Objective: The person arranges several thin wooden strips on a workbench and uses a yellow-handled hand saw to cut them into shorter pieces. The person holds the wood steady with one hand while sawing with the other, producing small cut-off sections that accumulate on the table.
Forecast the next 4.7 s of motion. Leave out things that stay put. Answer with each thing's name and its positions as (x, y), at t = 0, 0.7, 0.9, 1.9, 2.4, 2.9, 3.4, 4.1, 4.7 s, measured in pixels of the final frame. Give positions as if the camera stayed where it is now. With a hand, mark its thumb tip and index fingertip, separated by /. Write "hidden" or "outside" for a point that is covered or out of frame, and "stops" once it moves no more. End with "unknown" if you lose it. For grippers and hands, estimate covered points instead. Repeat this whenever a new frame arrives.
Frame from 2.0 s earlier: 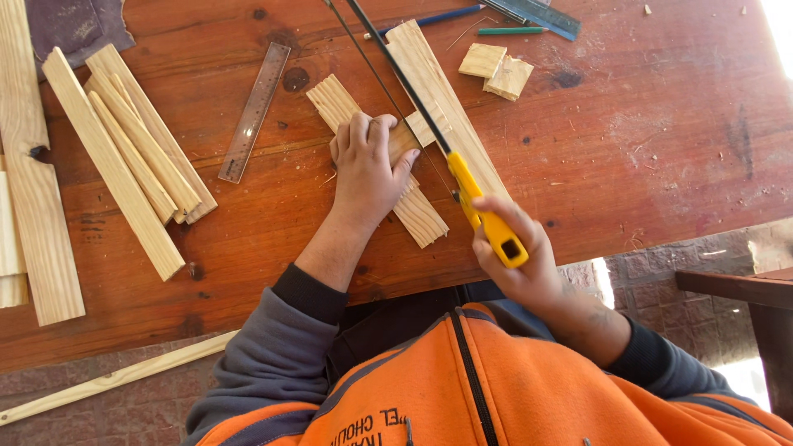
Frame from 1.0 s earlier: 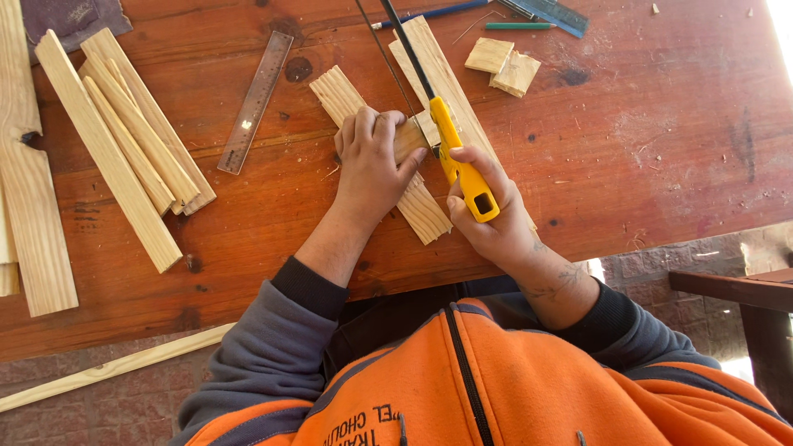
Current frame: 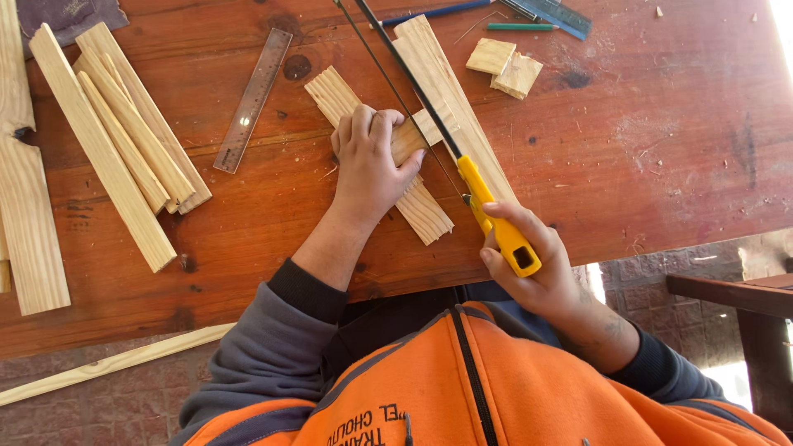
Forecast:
yellow-handled hacksaw: (466, 170) (449, 100) (468, 145) (489, 152) (479, 157) (525, 138) (523, 151) (490, 166) (472, 171)
short wooden piece: (410, 135) (412, 133) (410, 133) (415, 131) (412, 131) (405, 123) (395, 113) (403, 132) (398, 136)
left hand: (420, 160)/(398, 127) (419, 159)/(399, 125) (417, 158)/(395, 123) (418, 158)/(397, 125) (417, 159)/(397, 123) (411, 149)/(396, 111) (384, 120)/(389, 114) (402, 144)/(390, 116) (406, 163)/(388, 126)
right hand: (486, 252)/(485, 202) (473, 197)/(479, 133) (493, 233)/(495, 172) (511, 238)/(513, 182) (506, 239)/(510, 183) (529, 239)/(555, 177) (530, 259)/(560, 203) (510, 258)/(523, 209) (498, 257)/(501, 208)

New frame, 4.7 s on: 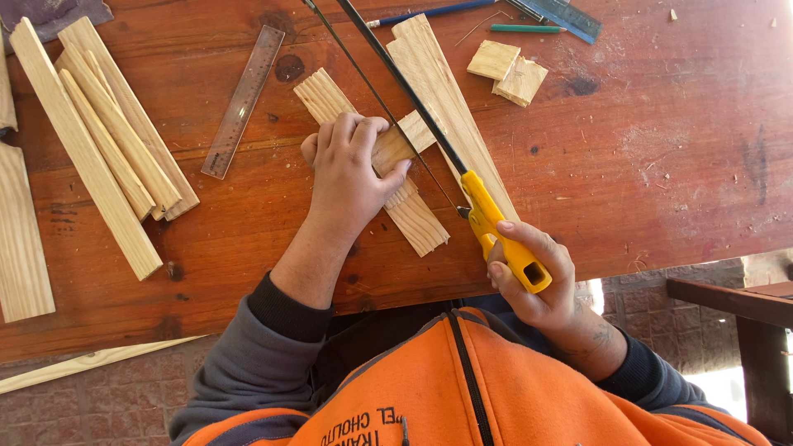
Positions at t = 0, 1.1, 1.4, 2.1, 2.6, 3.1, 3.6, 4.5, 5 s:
yellow-handled hacksaw: (472, 185) (419, 100) (432, 134) (420, 107) (454, 177) (428, 115) (465, 163) (425, 126) (441, 163)
right hand: (496, 275)/(501, 226) (447, 189)/(449, 135) (465, 220)/(464, 171) (444, 199)/(442, 145) (481, 256)/(480, 212) (453, 205)/(449, 152) (483, 246)/(490, 194) (453, 213)/(454, 164) (467, 251)/(465, 205)

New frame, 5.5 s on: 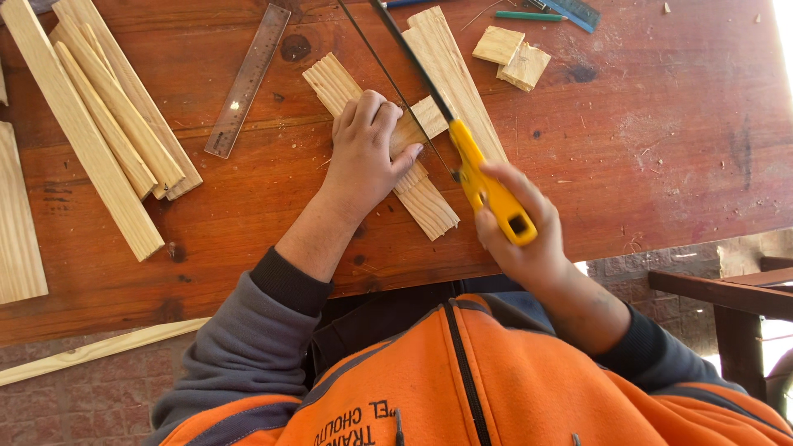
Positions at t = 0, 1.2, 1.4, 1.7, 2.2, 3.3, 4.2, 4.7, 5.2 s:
yellow-handled hacksaw: (458, 133) (436, 104) (489, 179) (480, 168) (459, 121) (283, 104) (307, 160) (375, 205) (350, 192)
short wooden piece: (410, 126) (407, 129) (411, 123) (409, 124) (412, 126) (304, 145) (290, 136) stops
left hand: (418, 152)/(399, 122) (419, 147)/(398, 122) (421, 141)/(396, 116) (418, 145)/(397, 114) (413, 149)/(394, 122) (293, 157)/(283, 163) (284, 147)/(274, 155) (277, 145)/(269, 157) (275, 145)/(273, 156)
right hand: (481, 217)/(480, 169) (463, 192)/(459, 145) (507, 246)/(507, 211) (498, 241)/(500, 203) (482, 215)/(491, 153) (356, 202)/(328, 129) (369, 244)/(347, 193) (427, 288)/(413, 232) (408, 266)/(388, 225)

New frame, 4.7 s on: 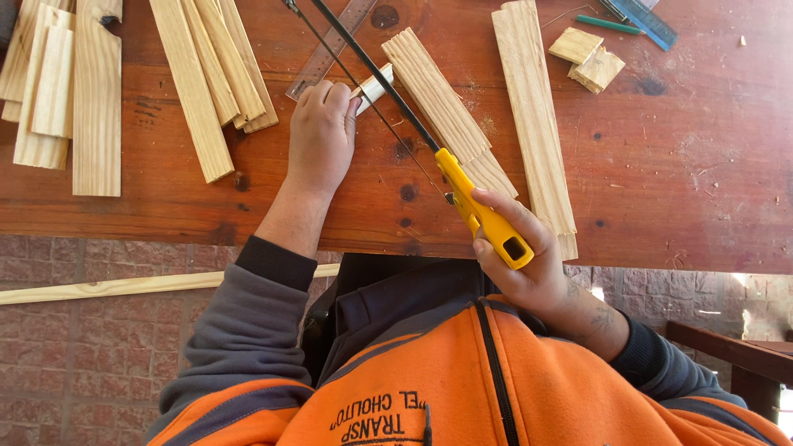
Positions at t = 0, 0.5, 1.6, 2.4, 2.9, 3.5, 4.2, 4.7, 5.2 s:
yellow-handled hacksaw: (446, 161) (429, 141) (419, 148) (471, 190) (473, 174) (499, 143) (450, 144) (425, 135) (411, 51)
short wooden piece: (365, 94) (367, 95) (356, 88) (346, 79) (355, 95) (369, 90) (381, 109) (388, 112) (394, 114)
left hand: (357, 99)/(347, 110) (354, 101)/(349, 111) (342, 83)/(334, 102) (321, 71)/(330, 91) (356, 120)/(336, 86) (363, 106)/(350, 105) (368, 119)/(362, 116) (377, 124)/(368, 124) (385, 122)/(377, 120)
right hand: (478, 250)/(478, 191) (468, 221)/(458, 178) (461, 227)/(448, 181) (519, 271)/(510, 227) (519, 263)/(513, 207) (527, 248)/(537, 177) (481, 238)/(484, 179) (457, 220)/(453, 169) (436, 157)/(433, 97)

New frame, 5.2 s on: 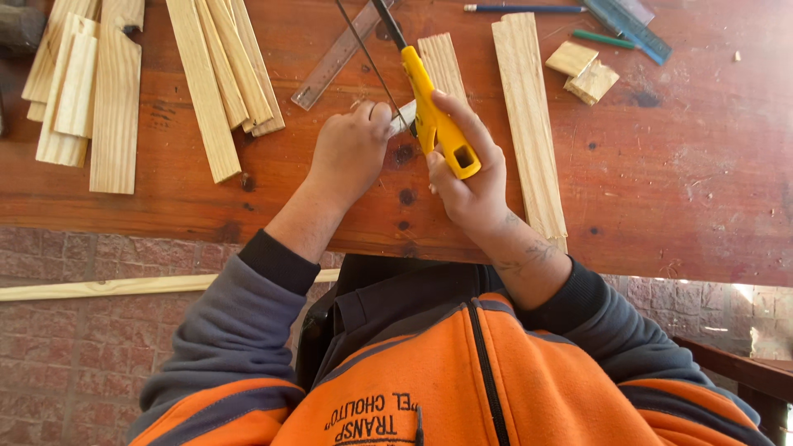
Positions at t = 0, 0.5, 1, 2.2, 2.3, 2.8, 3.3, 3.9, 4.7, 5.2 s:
yellow-handled hacksaw: (410, 61) (409, 76) (395, 56) (403, 52) (399, 52) (405, 44) (539, 14) (597, 142) (576, 143) (567, 143)
short wooden piece: (396, 121) (399, 122) (397, 121) (412, 120) (410, 121) (408, 118) (406, 113) (507, 132) (501, 139) (497, 134)
left hand: (388, 129)/(380, 126) (392, 126)/(383, 130) (383, 128)/(382, 129) (386, 136)/(395, 135) (385, 133)/(393, 131) (393, 130)/(396, 130) (391, 116)/(379, 135) (501, 122)/(500, 122) (489, 166)/(486, 126) (485, 159)/(483, 120)
right hand: (433, 160)/(430, 103) (431, 166)/(437, 112) (433, 147)/(424, 92) (449, 144)/(433, 81) (441, 147)/(425, 87) (438, 138)/(430, 80) (528, 142)/(571, 71) (576, 244)/(621, 197) (560, 233)/(594, 184) (552, 231)/(587, 180)

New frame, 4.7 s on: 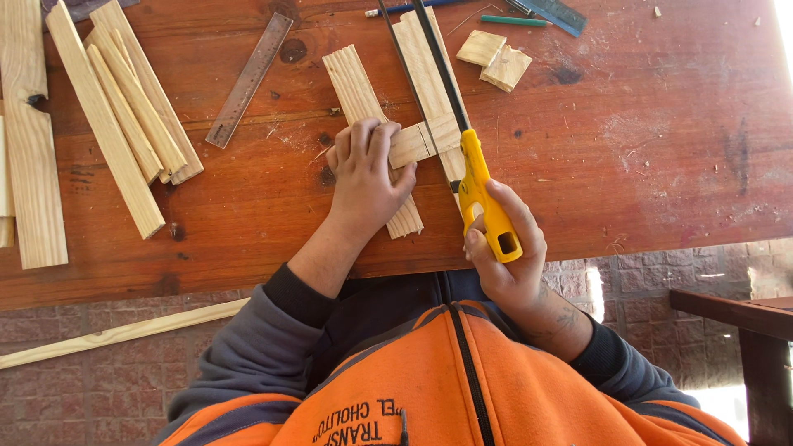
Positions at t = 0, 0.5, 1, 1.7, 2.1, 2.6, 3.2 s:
yellow-handled hacksaw: (470, 144) (460, 144) (464, 158) (420, 100) (422, 96) (426, 117) (436, 121)
short wooden piece: (416, 142) (411, 138) stops
left hand: (411, 171)/(397, 132) (405, 165)/(393, 126) (407, 163)/(397, 124) (413, 155)/(397, 124) stops
right hand: (473, 236)/(493, 183) (466, 235)/(486, 180) (471, 245)/(492, 190) (440, 191)/(448, 132) (439, 183)/(449, 121) (445, 202)/(446, 144) (453, 209)/(461, 153)

